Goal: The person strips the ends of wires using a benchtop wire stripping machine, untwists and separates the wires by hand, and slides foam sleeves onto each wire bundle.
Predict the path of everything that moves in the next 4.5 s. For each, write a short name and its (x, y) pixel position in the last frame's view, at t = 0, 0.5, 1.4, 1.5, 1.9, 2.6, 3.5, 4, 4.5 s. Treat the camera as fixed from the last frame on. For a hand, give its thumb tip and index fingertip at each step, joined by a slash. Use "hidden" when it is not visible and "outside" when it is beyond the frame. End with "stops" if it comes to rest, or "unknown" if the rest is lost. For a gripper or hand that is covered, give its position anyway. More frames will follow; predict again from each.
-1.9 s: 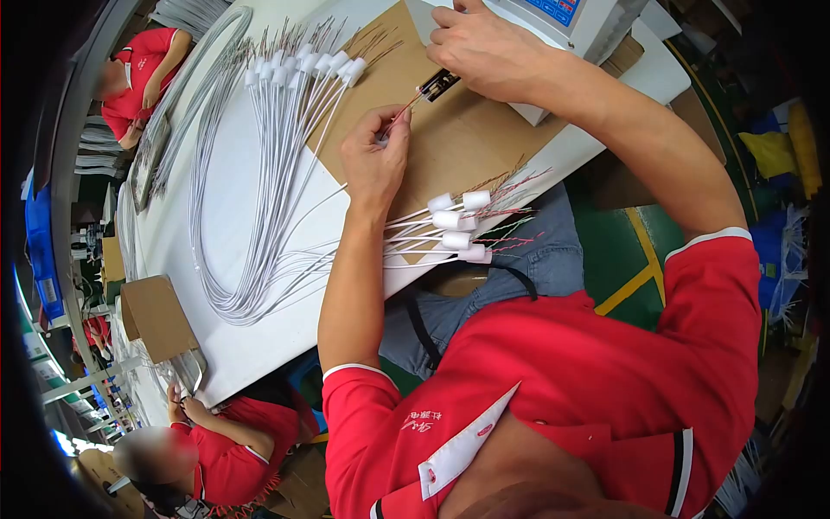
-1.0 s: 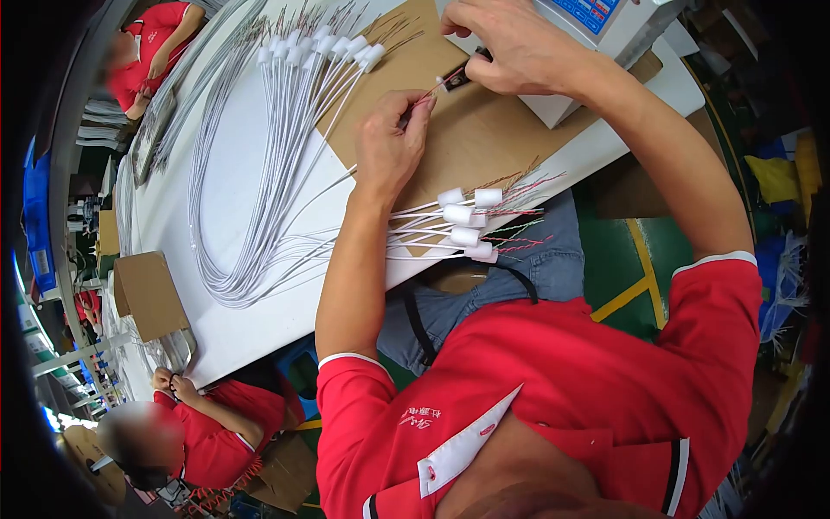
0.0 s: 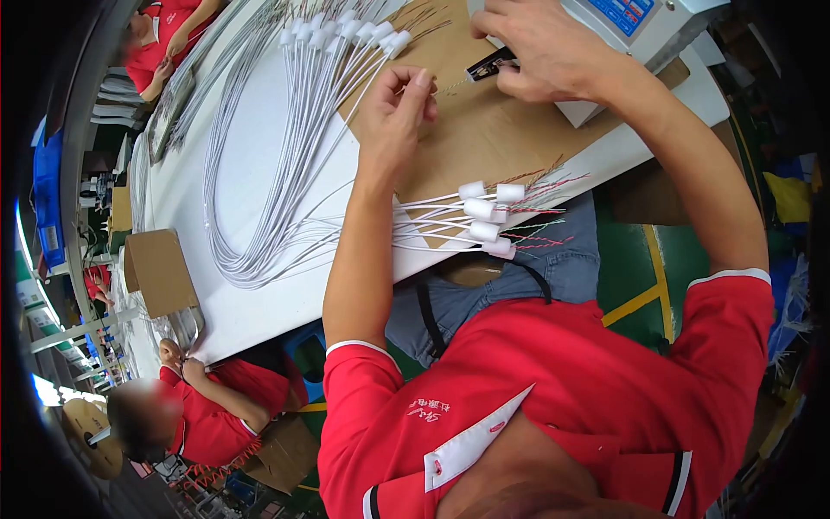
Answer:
white cable with foam sleeve: (401, 97) (413, 105) (434, 116) (436, 116) (436, 119) (434, 110) (415, 118) (456, 207) hidden
left hand: (422, 75)/(429, 81) (441, 86)/(438, 84) (452, 96)/(451, 93) (455, 96)/(454, 90) (452, 100)/(453, 96) (453, 94)/(450, 90) (442, 120)/(431, 109) (436, 186)/(440, 172) (350, 101)/(346, 88)
right hand: (508, 69)/(493, 37) (515, 59)/(508, 43) (509, 52)/(508, 48) (508, 52)/(507, 48) (509, 50)/(507, 48) (505, 56)/(494, 26) (507, 68)/(492, 30) (512, 53)/(503, 43) (456, 217)/(463, 199)

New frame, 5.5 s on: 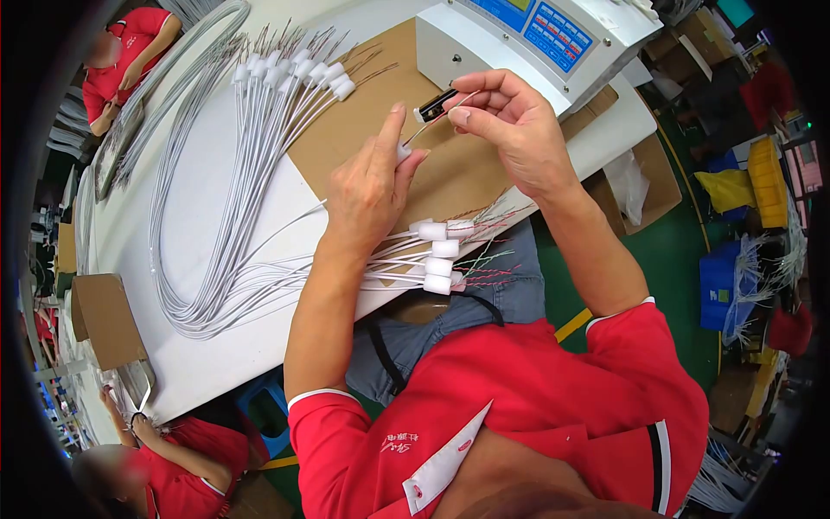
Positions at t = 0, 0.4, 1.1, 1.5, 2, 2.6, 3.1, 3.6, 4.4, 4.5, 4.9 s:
white cable with foam sleeve: (402, 152) (402, 153) (402, 149) (407, 151) (380, 153) (370, 149) (383, 162) stops
left hand: (421, 154)/(402, 101) (417, 155)/(406, 106) (402, 150)/(409, 124) (409, 149)/(408, 132) (403, 144)/(405, 137) (392, 138)/(387, 145) (403, 147)/(401, 137) (411, 149)/(405, 136) (410, 149)/(406, 139) (408, 150)/(404, 137) (403, 148)/(403, 134)
right hand: (458, 110)/(456, 84) (459, 109)/(457, 79) (440, 102)/(449, 70) (439, 103)/(447, 71) (451, 131)/(451, 108) (412, 138)/(410, 110) (439, 130)/(441, 122) (446, 131)/(448, 126) (436, 113)/(429, 100) (420, 133)/(416, 119) (410, 141)/(405, 121)

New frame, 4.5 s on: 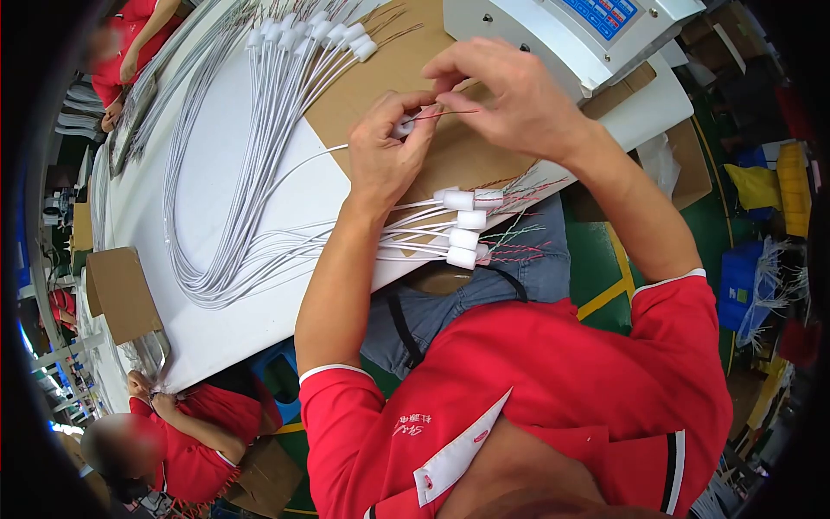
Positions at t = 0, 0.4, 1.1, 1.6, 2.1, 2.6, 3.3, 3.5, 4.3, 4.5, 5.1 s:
left hand: (434, 112)/(429, 98) (429, 109)/(428, 95) (432, 114)/(429, 93) (434, 126)/(433, 95) (435, 126)/(433, 92) (445, 130)/(440, 89) (437, 125)/(430, 83) (441, 130)/(433, 85) (440, 129)/(430, 78) (440, 126)/(430, 77) (435, 112)/(425, 80)
right hand: (448, 93)/(443, 77) (437, 102)/(431, 79) (464, 68)/(464, 43) (447, 95)/(437, 78) (448, 92)/(444, 74) (483, 73)/(472, 58) (441, 88)/(426, 57) (447, 91)/(421, 58) (477, 62)/(477, 21) (464, 94)/(458, 39) (462, 86)/(468, 42)

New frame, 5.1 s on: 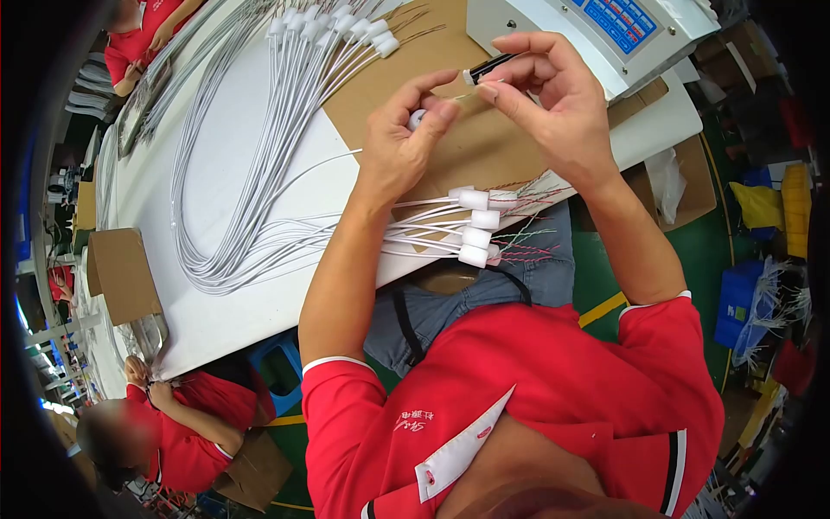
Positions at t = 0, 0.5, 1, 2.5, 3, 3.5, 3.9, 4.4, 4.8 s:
left hand: (458, 111)/(450, 79) (447, 104)/(450, 93) (448, 96)/(449, 90) (448, 95)/(446, 87) (443, 92)/(448, 70) (431, 75)/(436, 77) (448, 89)/(442, 88) (453, 96)/(453, 93) (452, 98)/(453, 93)
right hand: (488, 87)/(496, 46) (495, 80)/(502, 55) (521, 66)/(519, 51) (509, 51)/(501, 27) (509, 53)/(498, 31) (513, 65)/(500, 39) (515, 62)/(508, 51) stops

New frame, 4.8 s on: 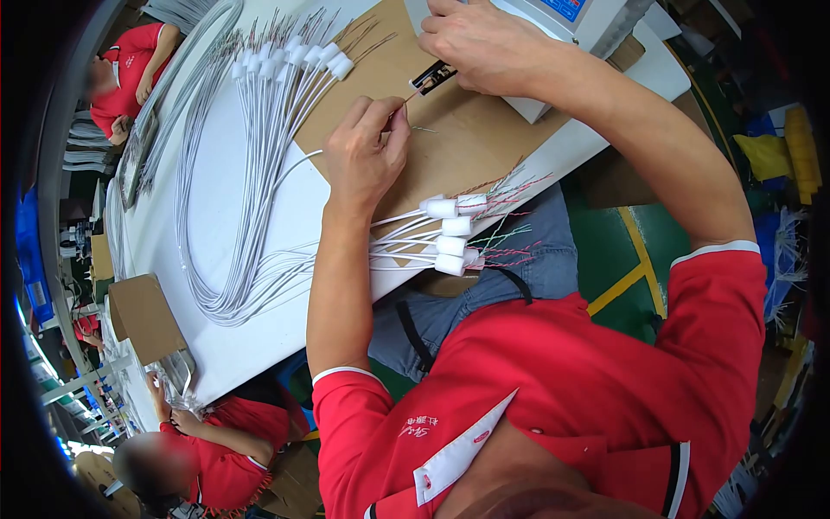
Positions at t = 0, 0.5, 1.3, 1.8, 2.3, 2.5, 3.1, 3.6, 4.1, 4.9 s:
white cable with foam sleeve: (385, 128) (383, 129) (386, 129) (377, 139) (442, 209) stops
white cable with foam sleeve: (341, 67) (341, 67) (341, 67) (341, 67) (341, 67) (341, 67) (379, 59) (375, 74) (372, 75) (391, 74)
left hand: (401, 112)/(400, 108) (401, 106)/(399, 102) (410, 111)/(401, 98) (386, 146)/(374, 134) (299, 132)/(286, 121) (291, 139)/(279, 134) (317, 123)/(312, 120) (317, 124)/(304, 116) (327, 127)/(299, 106) (335, 129)/(316, 97)
right hand: (454, 58)/(449, 54) (456, 69)/(448, 51) (444, 65)/(433, 38) (459, 67)/(452, 47) (449, 79)/(429, 44) (448, 78)/(427, 42) (446, 79)/(428, 39) (441, 83)/(426, 40) (441, 83)/(429, 41) (381, 77)/(387, 66)

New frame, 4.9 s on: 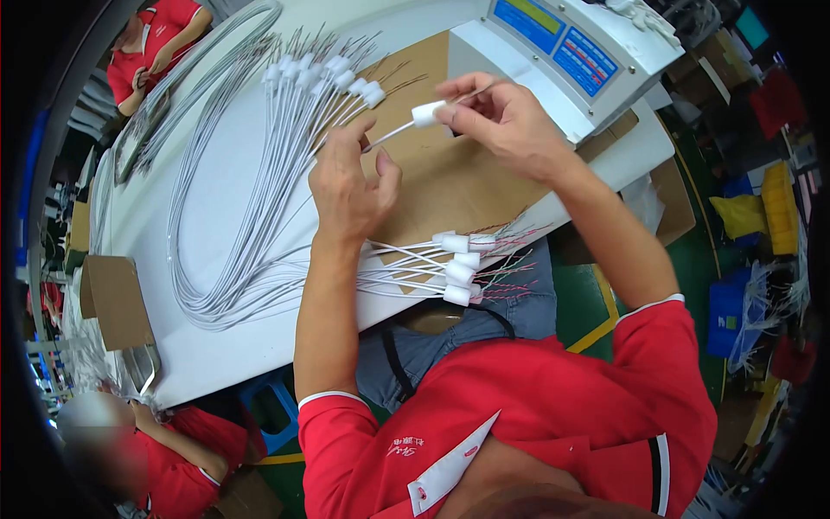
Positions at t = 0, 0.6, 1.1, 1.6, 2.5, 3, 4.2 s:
white cable with foam sleeve: (428, 114) (429, 168) (427, 163) (411, 161) (415, 167) (404, 185) (389, 163)
left hand: (378, 152)/(372, 118) (448, 171)/(442, 127) (441, 167)/(432, 128) (435, 158)/(428, 158) (441, 163)/(434, 162) (435, 167)/(435, 161) (422, 151)/(420, 147)
right hand: (441, 115)/(441, 107) (482, 142)/(476, 113) (487, 144)/(485, 127) (486, 157)/(489, 132) (498, 90)/(510, 56) (487, 162)/(487, 151) (492, 114)/(488, 110)

